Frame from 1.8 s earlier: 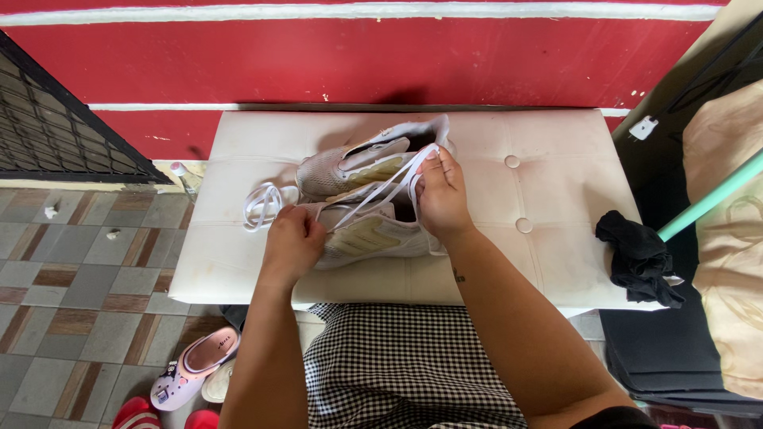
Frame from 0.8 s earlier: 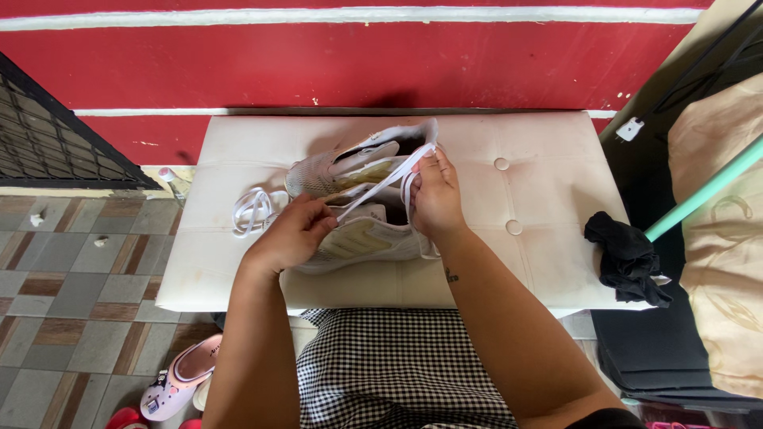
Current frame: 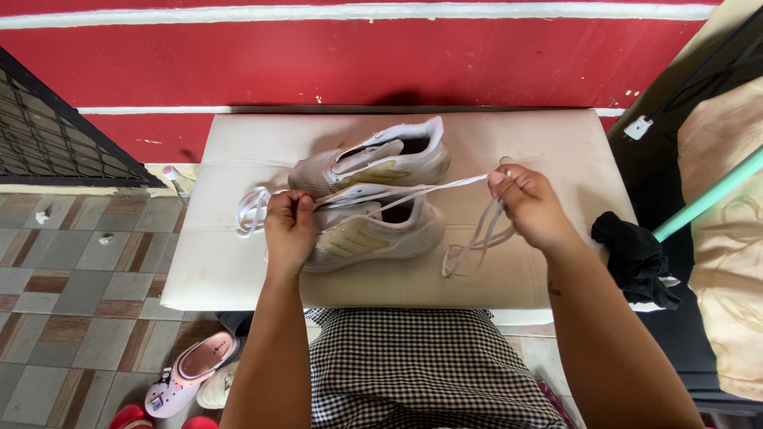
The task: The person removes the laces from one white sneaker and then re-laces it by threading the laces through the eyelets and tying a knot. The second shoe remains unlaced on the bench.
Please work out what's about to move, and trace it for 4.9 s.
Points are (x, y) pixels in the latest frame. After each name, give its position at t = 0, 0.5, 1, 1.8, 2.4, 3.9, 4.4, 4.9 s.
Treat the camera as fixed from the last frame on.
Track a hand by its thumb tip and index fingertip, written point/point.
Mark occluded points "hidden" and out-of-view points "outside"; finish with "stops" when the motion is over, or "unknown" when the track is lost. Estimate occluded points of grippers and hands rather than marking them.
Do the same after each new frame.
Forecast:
white sneaker with gold stripes: (364, 232) (352, 226) (354, 225) (361, 227) (362, 231) (522, 209) stops
white shoelace: (465, 184) (522, 206) (590, 233) (341, 193) (371, 116) (505, 110) (605, 151) (441, 226)
left hand: (306, 196)/(305, 197) (439, 219)/(435, 175) (477, 220)/(476, 180) (351, 148)/(355, 156) outside/(328, 30) (452, 117)/(447, 110) (408, 210)/(413, 198) (434, 198)/(439, 195)

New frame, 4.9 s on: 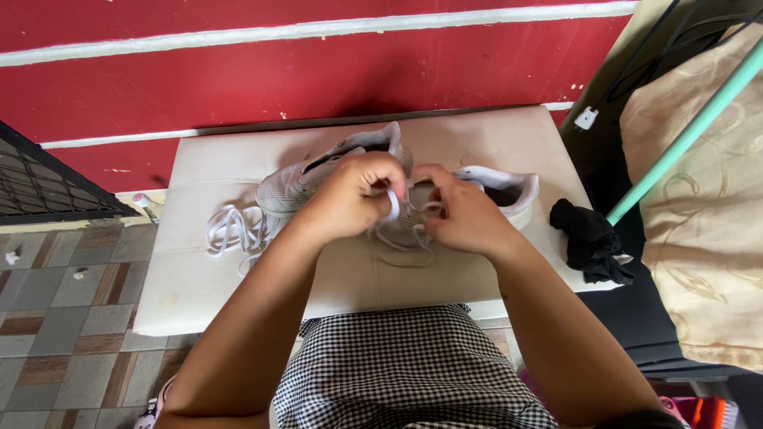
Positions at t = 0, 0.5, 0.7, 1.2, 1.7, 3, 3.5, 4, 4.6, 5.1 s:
white shoelace: (403, 226) (398, 227) (421, 237) (444, 252) (436, 252) (414, 217) (410, 212) (402, 222) (418, 225) (423, 232)
left hand: (393, 200)/(396, 197) (372, 206)/(378, 195) (370, 197)/(380, 174) (441, 232)/(421, 214) (338, 190)/(331, 184) (450, 245)/(444, 244) (372, 169)/(382, 166) (373, 182)/(373, 178) (420, 221)/(422, 213) (418, 226)/(420, 218)
right hand: (427, 219)/(420, 190) (432, 190)/(438, 187) (449, 195)/(449, 189) (479, 220)/(456, 209) (473, 213)/(453, 186) (426, 184)/(412, 166) (437, 202)/(441, 179) (432, 241)/(431, 229) (429, 248)/(437, 247) (433, 253)/(439, 255)

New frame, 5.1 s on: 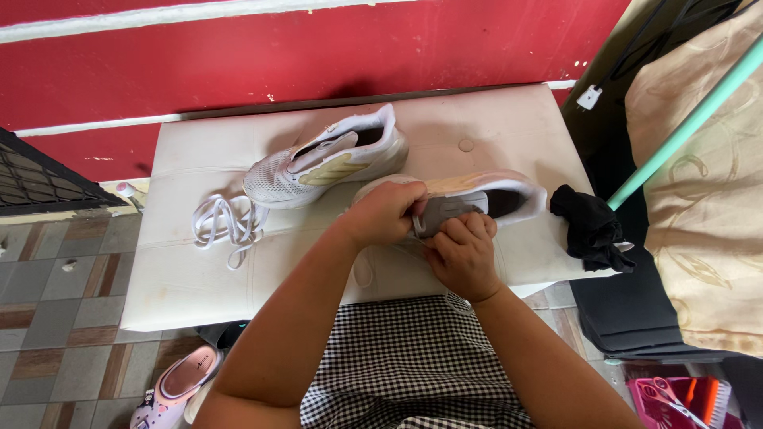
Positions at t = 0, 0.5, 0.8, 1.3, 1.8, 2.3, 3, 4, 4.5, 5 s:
white shoelace: (417, 224) (422, 232) (424, 241) (414, 220) (401, 233) (411, 234) (416, 211) (396, 226) (409, 233) (403, 206)
left hand: (412, 218)/(414, 211) (410, 228)/(415, 221) (415, 234)/(420, 227) (413, 216)/(407, 205) (413, 219)/(414, 208) (420, 224)/(423, 214) (409, 210)/(404, 198) (410, 209)/(407, 202) (412, 208)/(417, 192) (413, 230)/(405, 221)
right hand: (428, 246)/(434, 248) (427, 250)/(433, 252) (427, 250)/(435, 254) (435, 242)/(431, 240) (433, 245)/(435, 249) (433, 243)/(437, 249) (422, 233)/(430, 231) (419, 226)/(427, 224) (420, 223)/(426, 204) (426, 222)/(424, 199)

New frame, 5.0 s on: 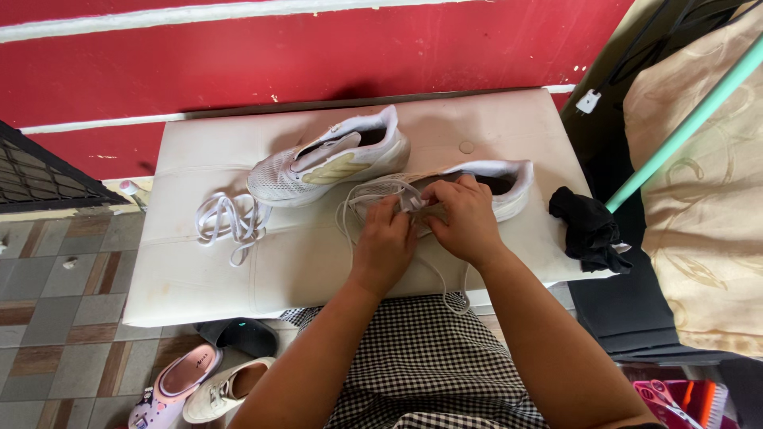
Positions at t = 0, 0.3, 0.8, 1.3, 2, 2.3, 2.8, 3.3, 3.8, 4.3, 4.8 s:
white shoelace: (405, 205) (417, 224) (431, 278) (442, 253) (444, 293) (432, 343) (435, 348) (428, 310) (429, 310) (428, 311) (423, 317)
left hand: (415, 229)/(407, 220) (427, 261)/(426, 255) outside (386, 241)/(376, 232) (396, 207)/(401, 192) (401, 207)/(406, 201) (410, 197)/(404, 204) (408, 190)/(406, 197) (407, 193)/(406, 197) stops
right hand: (428, 221)/(426, 198) (426, 215)/(428, 193) (420, 228)/(411, 217) (508, 273)/(496, 308) (449, 279)/(436, 249) (414, 218)/(422, 216) (416, 224)/(418, 222) (413, 214)/(407, 218) (413, 226)/(412, 221) (420, 227)/(418, 225) (419, 222)/(421, 225)

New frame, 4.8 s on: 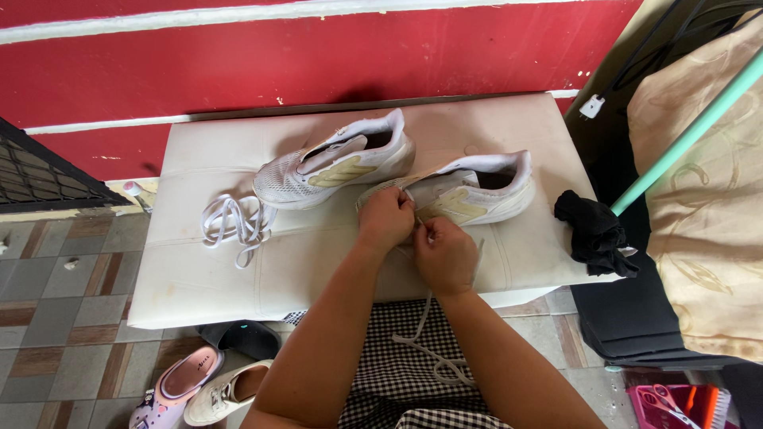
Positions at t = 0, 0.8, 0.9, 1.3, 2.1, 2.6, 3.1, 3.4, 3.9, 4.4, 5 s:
white sneaker with gold stripes: (451, 195) (455, 193) (455, 196) (444, 194) (449, 208) (449, 209) (450, 211) (452, 210) (453, 211) (453, 209) (459, 200)
white shoelace: (426, 322) (427, 322) (426, 322) (427, 317) (436, 300) (436, 301) (437, 302) (428, 297) (430, 296) (384, 220) (401, 277)
left hand: (411, 202)/(407, 205) (418, 219)/(417, 215) (416, 222)/(415, 215) (421, 221)/(412, 220) (423, 237)/(431, 243) (423, 240)/(428, 249) (426, 245)/(435, 250) (421, 251)/(425, 258) (418, 244)/(410, 248) (244, 194)/(268, 217) (309, 197)/(277, 170)
right hand: (422, 227)/(425, 230) (418, 227)/(419, 228) (416, 230)/(421, 231) (433, 212)/(435, 201) (427, 226)/(427, 225) (425, 231)/(432, 228) (424, 225)/(433, 226) (423, 218)/(430, 222) (428, 229)/(432, 227) (409, 222)/(416, 204) (392, 216)/(395, 212)

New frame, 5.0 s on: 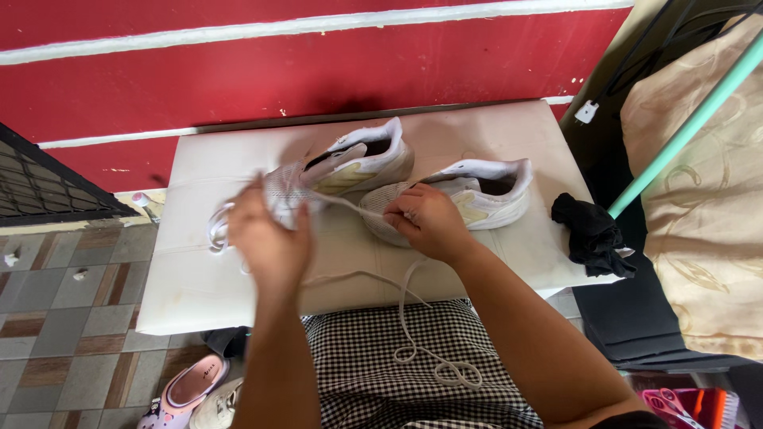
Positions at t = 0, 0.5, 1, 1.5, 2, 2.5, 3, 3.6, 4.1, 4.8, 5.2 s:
white shoelace: (399, 280) (398, 276) (387, 280) (404, 238) (408, 240) (411, 239) (411, 260) (410, 268) (411, 269) (354, 264) (352, 265)
left hand: (308, 204)/(277, 179) (363, 231)/(364, 235) (274, 236)/(278, 243) (315, 223)/(317, 228) (303, 199)/(313, 200) (210, 179)/(213, 146) (161, 142)/(138, 122) (392, 192)/(390, 185) (404, 190)/(400, 192) (404, 186)/(397, 193) (408, 188)/(405, 194)
right hand: (389, 220)/(392, 217) (404, 210)/(407, 211) (385, 219)/(381, 203) (444, 206)/(435, 214) (456, 211)/(458, 219) (481, 227)/(479, 232) (440, 238)/(443, 232) (416, 181)/(412, 180) stops

